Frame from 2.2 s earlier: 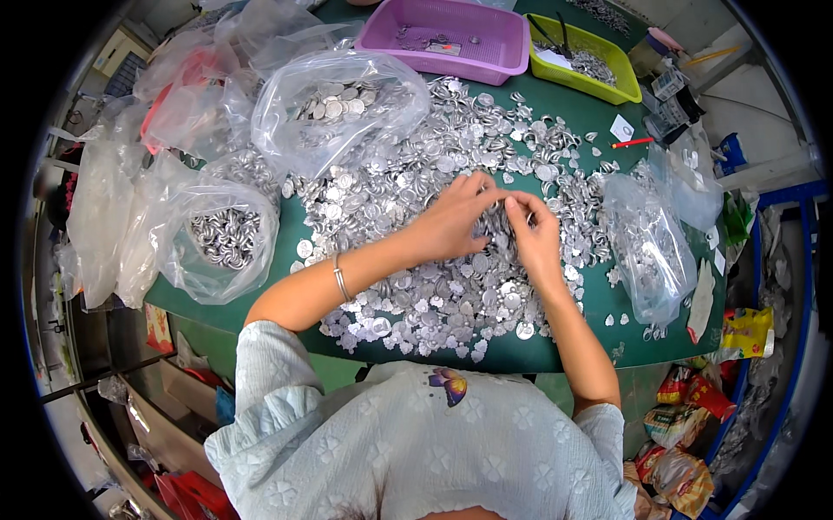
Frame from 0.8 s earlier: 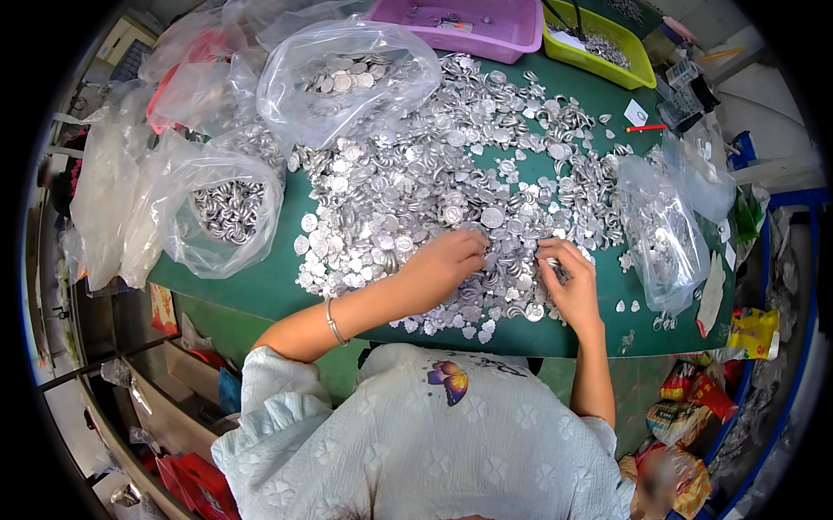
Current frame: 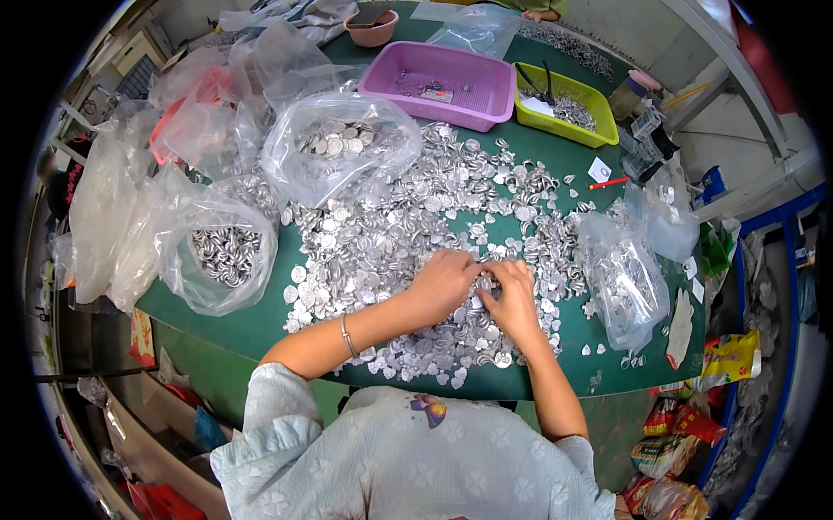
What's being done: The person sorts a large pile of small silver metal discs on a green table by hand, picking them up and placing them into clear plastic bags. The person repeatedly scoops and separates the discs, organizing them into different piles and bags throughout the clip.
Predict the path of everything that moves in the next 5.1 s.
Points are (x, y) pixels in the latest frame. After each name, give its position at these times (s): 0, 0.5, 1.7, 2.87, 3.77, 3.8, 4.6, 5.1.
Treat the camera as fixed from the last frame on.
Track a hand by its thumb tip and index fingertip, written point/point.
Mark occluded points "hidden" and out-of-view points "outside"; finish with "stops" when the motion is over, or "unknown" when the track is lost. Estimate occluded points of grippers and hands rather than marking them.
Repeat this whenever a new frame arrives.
handful of silver metal discs: hidden hidden (403, 295) (422, 312) (387, 292) (388, 288) hidden hidden
left hand: (464, 285)/(479, 270) (427, 253)/(442, 245) (407, 291)/(420, 274) (421, 315)/(432, 293) (410, 292)/(410, 276) (412, 289)/(411, 271) (433, 210)/(433, 186) (450, 203)/(456, 182)
right hand: (483, 289)/(486, 269) (521, 277)/(519, 266) (510, 309)/(508, 297) (480, 337)/(493, 334) (549, 293)/(542, 295) (545, 289)/(537, 294) (471, 206)/(478, 185) (467, 191)/(465, 176)

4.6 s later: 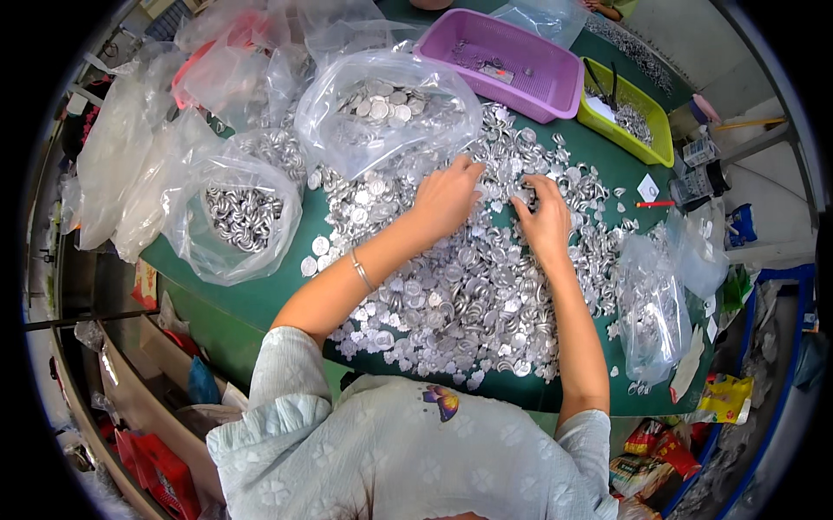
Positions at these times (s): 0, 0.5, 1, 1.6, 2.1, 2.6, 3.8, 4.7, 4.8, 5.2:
handful of silver metal discs: hidden hidden hidden (387, 342) (314, 301) (329, 303) (321, 295) hidden hidden hidden
small bunch of silver metal discs: hidden hidden (555, 250) hidden hidden (394, 276) (391, 263) hidden hidden hidden
left hand: (477, 199)/(482, 173) (494, 192)/(504, 172) (502, 267)/(514, 260) (393, 317)/(408, 309) (299, 279)/(326, 265) (320, 303)/(345, 272) (332, 290)/(327, 274) (308, 265)/(304, 253) (318, 265)/(312, 250) (325, 269)/(320, 253)
right hand: (517, 201)/(528, 180) (514, 183)/(515, 167) (525, 253)/(526, 239) (425, 296)/(419, 278) (376, 245)/(387, 240) (389, 268)/(384, 259) (371, 265)/(386, 262) (341, 272)/(344, 259) (342, 270)/(343, 259) (346, 272)/(331, 256)

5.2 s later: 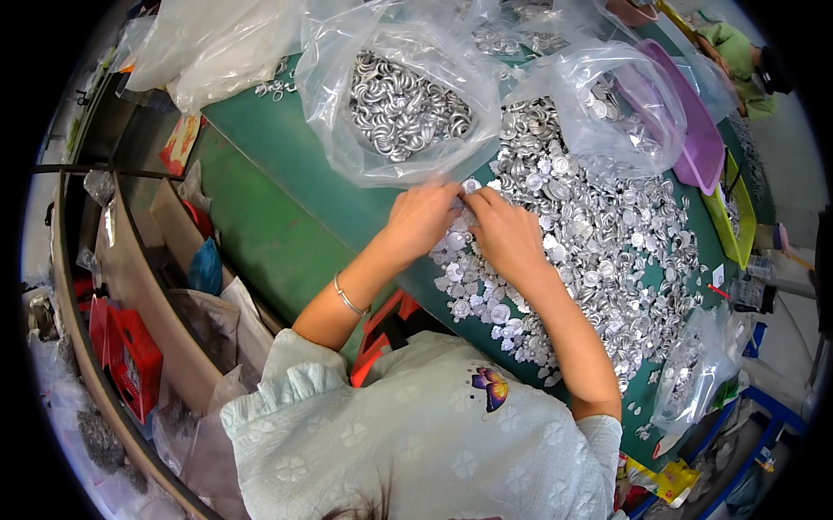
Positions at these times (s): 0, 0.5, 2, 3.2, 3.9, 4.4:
handful of silver metal discs: hidden (454, 212) (424, 246) (483, 315) hidden hidden
small bunch of silver metal discs: hidden hidden hidden (540, 326) (575, 327) (601, 328)
left hand: (456, 212)/(458, 193) (459, 207)/(463, 210) (436, 250)/(434, 229) (499, 296)/(508, 302) (506, 331)/(517, 317) (504, 329)/(512, 313)
right hand: (480, 226)/(473, 203) (475, 224)/(477, 217) (476, 276)/(478, 256) (525, 321)/(528, 309) (567, 284)/(566, 278) (606, 328)/(606, 317)

